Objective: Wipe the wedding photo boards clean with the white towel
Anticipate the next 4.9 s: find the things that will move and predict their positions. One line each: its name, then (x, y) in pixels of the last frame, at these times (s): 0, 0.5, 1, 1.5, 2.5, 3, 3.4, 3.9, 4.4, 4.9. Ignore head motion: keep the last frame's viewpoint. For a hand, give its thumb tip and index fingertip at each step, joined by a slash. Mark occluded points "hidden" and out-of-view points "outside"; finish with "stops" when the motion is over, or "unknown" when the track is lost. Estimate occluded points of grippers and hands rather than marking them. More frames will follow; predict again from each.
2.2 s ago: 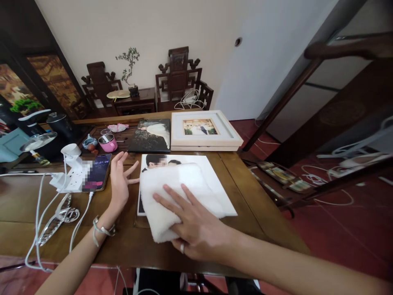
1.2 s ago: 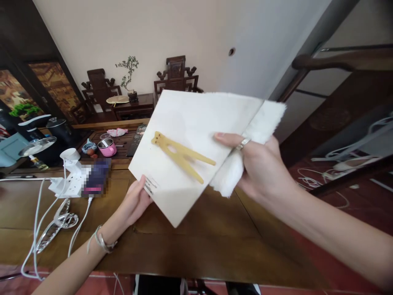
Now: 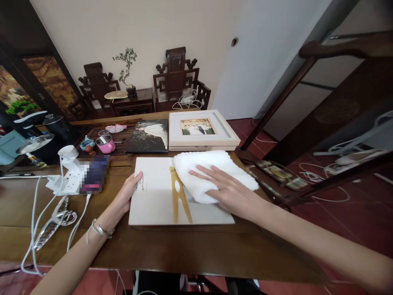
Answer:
white towel: (212, 173) (210, 173) (209, 174) (211, 165) (207, 161) (224, 189) (207, 182) (194, 165) (195, 191) (192, 192)
left hand: (147, 173)/(149, 174) (150, 189)/(145, 173) (157, 189)/(154, 173) (157, 185)/(159, 172) stops
right hand: (215, 188)/(207, 199) (214, 193)/(201, 199) (216, 199)/(200, 201) (220, 180)/(197, 181) (217, 180)/(194, 179) (235, 217)/(206, 216) (207, 208)/(184, 202) (196, 187)/(175, 182) (191, 216)/(173, 213) (178, 219)/(168, 214)

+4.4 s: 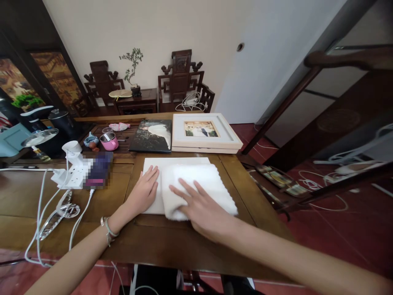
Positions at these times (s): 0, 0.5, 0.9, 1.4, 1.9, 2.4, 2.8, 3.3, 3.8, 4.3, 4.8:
white towel: (196, 190) (194, 191) (186, 173) (193, 204) (186, 176) (190, 176) (181, 209) (175, 159) (199, 162) (228, 197) (216, 172)
left hand: (157, 183)/(162, 171) (156, 182)/(161, 171) (154, 181)/(158, 169) (153, 182)/(157, 169) (154, 181)/(157, 169) (154, 177)/(156, 167) (152, 174)/(154, 163) (158, 180)/(164, 170) stops
right hand: (192, 214)/(175, 211) (179, 217)/(170, 212) (181, 196)/(167, 190) (185, 238)/(171, 229) (176, 203)/(165, 196) (178, 201)/(167, 194) (177, 247)/(167, 240) (169, 170)/(160, 175) (195, 164)/(186, 168) (239, 223)/(217, 227) (224, 194)/(204, 192)

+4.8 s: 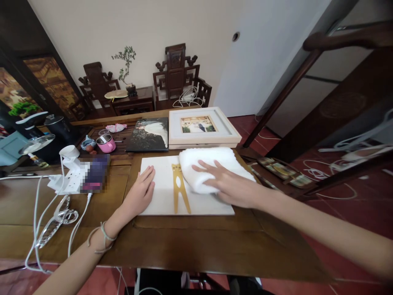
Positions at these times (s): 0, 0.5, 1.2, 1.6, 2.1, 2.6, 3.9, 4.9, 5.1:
white towel: (214, 168) (211, 166) (232, 209) (208, 157) (232, 208) (199, 166) (196, 190) (181, 166) (182, 174)
right hand: (223, 190)/(202, 190) (226, 185)/(202, 186) (247, 242)/(227, 245) (213, 176)/(193, 172) (235, 238)/(218, 239) (194, 187)/(177, 180) (194, 215)/(173, 208) (176, 189)/(162, 181) (175, 200)/(164, 194)

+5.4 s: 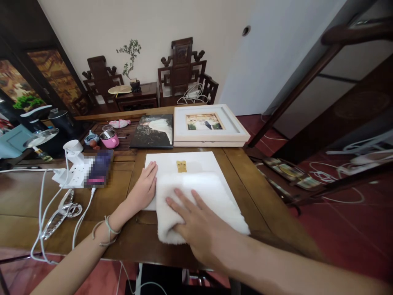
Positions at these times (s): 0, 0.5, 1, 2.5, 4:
white towel: (196, 205) (183, 184) (192, 171) (213, 156) (235, 190)
left hand: (156, 178)/(159, 166) (152, 170)/(154, 160) (157, 176)/(160, 165) stops
right hand: (188, 238)/(173, 226) (176, 217)/(162, 207) (200, 190)/(179, 192) (214, 165)/(196, 166) (245, 217)/(221, 216)

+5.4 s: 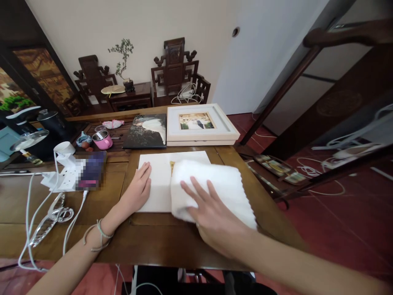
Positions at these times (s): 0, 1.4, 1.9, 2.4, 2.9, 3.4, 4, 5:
white towel: (210, 192) (179, 159) (189, 203) (177, 169) (186, 196) (154, 152) (211, 160) (216, 175)
right hand: (200, 220)/(186, 213) (176, 180)/(163, 174) (177, 236)/(166, 229) (170, 195)/(158, 187) (200, 218)/(175, 225) (149, 160)/(146, 168) (216, 172)/(197, 171) (232, 201)/(208, 204)

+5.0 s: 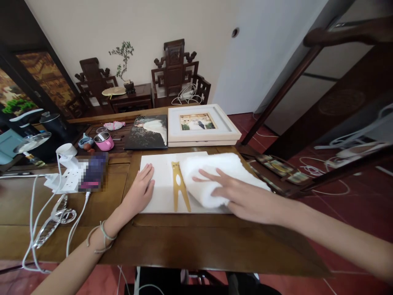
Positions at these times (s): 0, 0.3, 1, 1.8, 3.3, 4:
white towel: (218, 176) (225, 191) (233, 204) (216, 194) (185, 168) (183, 164)
right hand: (235, 202)/(211, 205) (246, 216)/(218, 219) (249, 236)/(227, 239) (216, 226)/(201, 226) (175, 193)/(165, 185) (172, 188)/(162, 179)

